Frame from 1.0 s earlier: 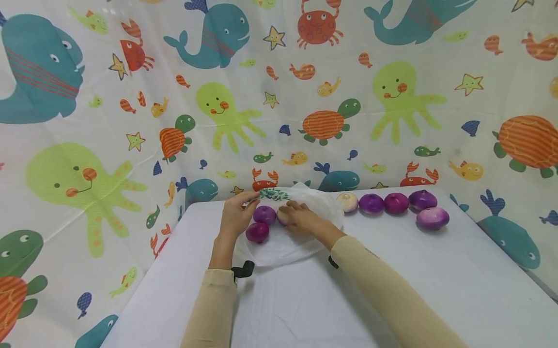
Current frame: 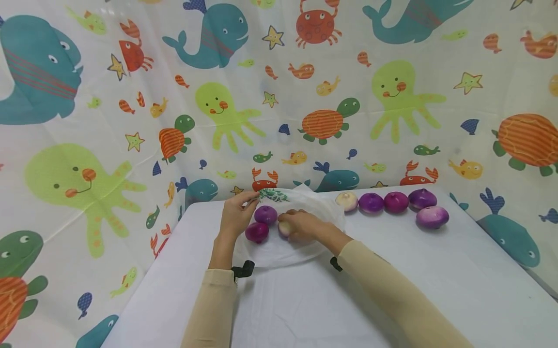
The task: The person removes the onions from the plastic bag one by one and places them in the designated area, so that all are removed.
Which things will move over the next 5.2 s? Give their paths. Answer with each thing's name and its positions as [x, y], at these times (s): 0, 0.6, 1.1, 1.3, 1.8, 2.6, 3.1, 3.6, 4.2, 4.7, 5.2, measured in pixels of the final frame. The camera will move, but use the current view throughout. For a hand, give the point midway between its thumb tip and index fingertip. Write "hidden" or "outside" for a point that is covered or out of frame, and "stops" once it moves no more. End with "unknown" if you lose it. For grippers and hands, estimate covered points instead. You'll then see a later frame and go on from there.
cream-white onion with purple tinge: [287, 228] [292, 234] [295, 228] [297, 225] [304, 217] [325, 200] [338, 199] [349, 196] [369, 199] [385, 200] [393, 202]
right hand: [278, 231] [283, 238] [285, 232] [287, 229] [294, 220] [315, 203] [329, 200] [340, 197] [360, 201] [375, 201] [380, 204]

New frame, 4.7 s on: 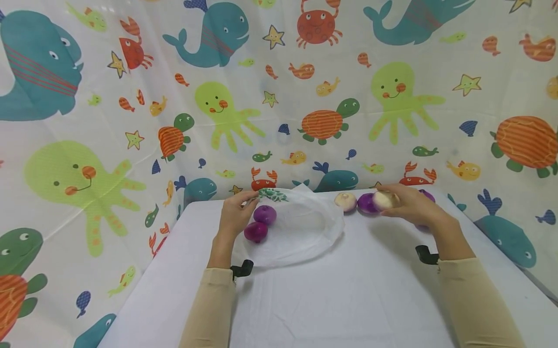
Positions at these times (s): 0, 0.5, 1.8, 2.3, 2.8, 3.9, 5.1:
cream-white onion with purple tinge: [385, 200] [392, 203] [395, 212] [395, 215] [396, 218] [400, 218] [404, 220]
right hand: [374, 201] [379, 204] [387, 215] [389, 217] [390, 220] [393, 219] [370, 200]

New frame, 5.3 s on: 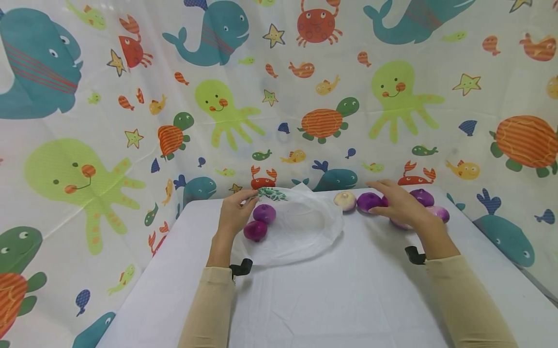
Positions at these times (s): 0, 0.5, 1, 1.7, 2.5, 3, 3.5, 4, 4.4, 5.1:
right hand: [364, 198] [351, 196] [338, 199] [313, 211] [282, 224] [270, 228] [261, 228] [256, 228] [250, 231] [249, 236]

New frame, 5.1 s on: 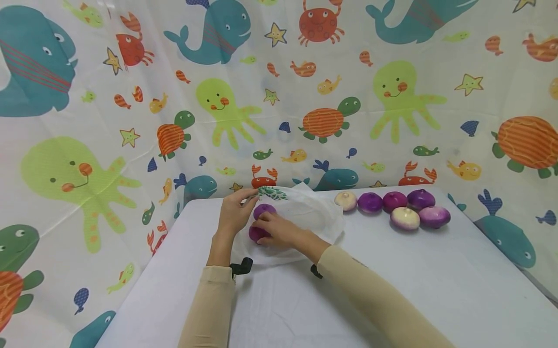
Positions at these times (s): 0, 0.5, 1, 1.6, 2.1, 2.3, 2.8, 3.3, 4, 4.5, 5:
magenta onion: [259, 233] [263, 236] [265, 235] [269, 232] [275, 230] [278, 231] [286, 216] [298, 203] [316, 194] [330, 190] [347, 187]
right hand: [249, 236] [251, 239] [254, 239] [258, 236] [265, 235] [268, 235] [276, 220] [287, 207] [306, 196] [319, 191] [336, 187]

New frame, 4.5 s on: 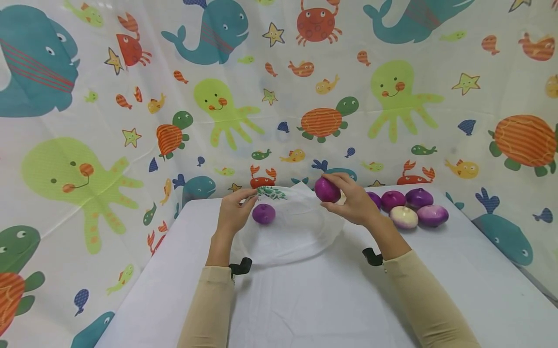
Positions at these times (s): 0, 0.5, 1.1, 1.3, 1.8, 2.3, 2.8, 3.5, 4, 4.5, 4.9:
magenta onion: [328, 189] [345, 186] [361, 190] [364, 193] [367, 202] [369, 207] [371, 212] [371, 216] [373, 216] [375, 218] [378, 219]
right hand: [318, 190] [335, 186] [351, 190] [354, 193] [358, 203] [361, 209] [362, 214] [363, 216] [365, 218] [368, 218] [355, 209]

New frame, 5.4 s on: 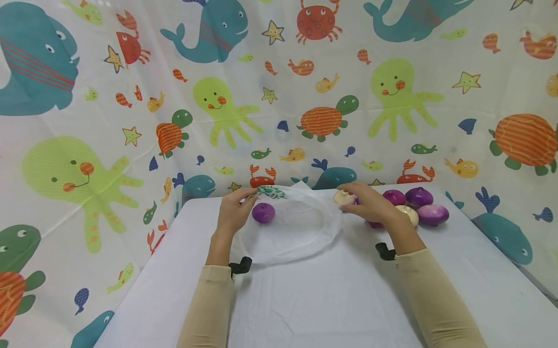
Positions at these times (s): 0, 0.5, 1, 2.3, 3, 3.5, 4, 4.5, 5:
violet-purple onion: [263, 213] [263, 213] [263, 213] [263, 213] [257, 214] [258, 218] [260, 224] [264, 227] [268, 229]
right hand: [334, 199] [307, 206] [278, 223] [258, 222] [251, 222] [250, 224] [251, 226] [256, 229] [259, 232]

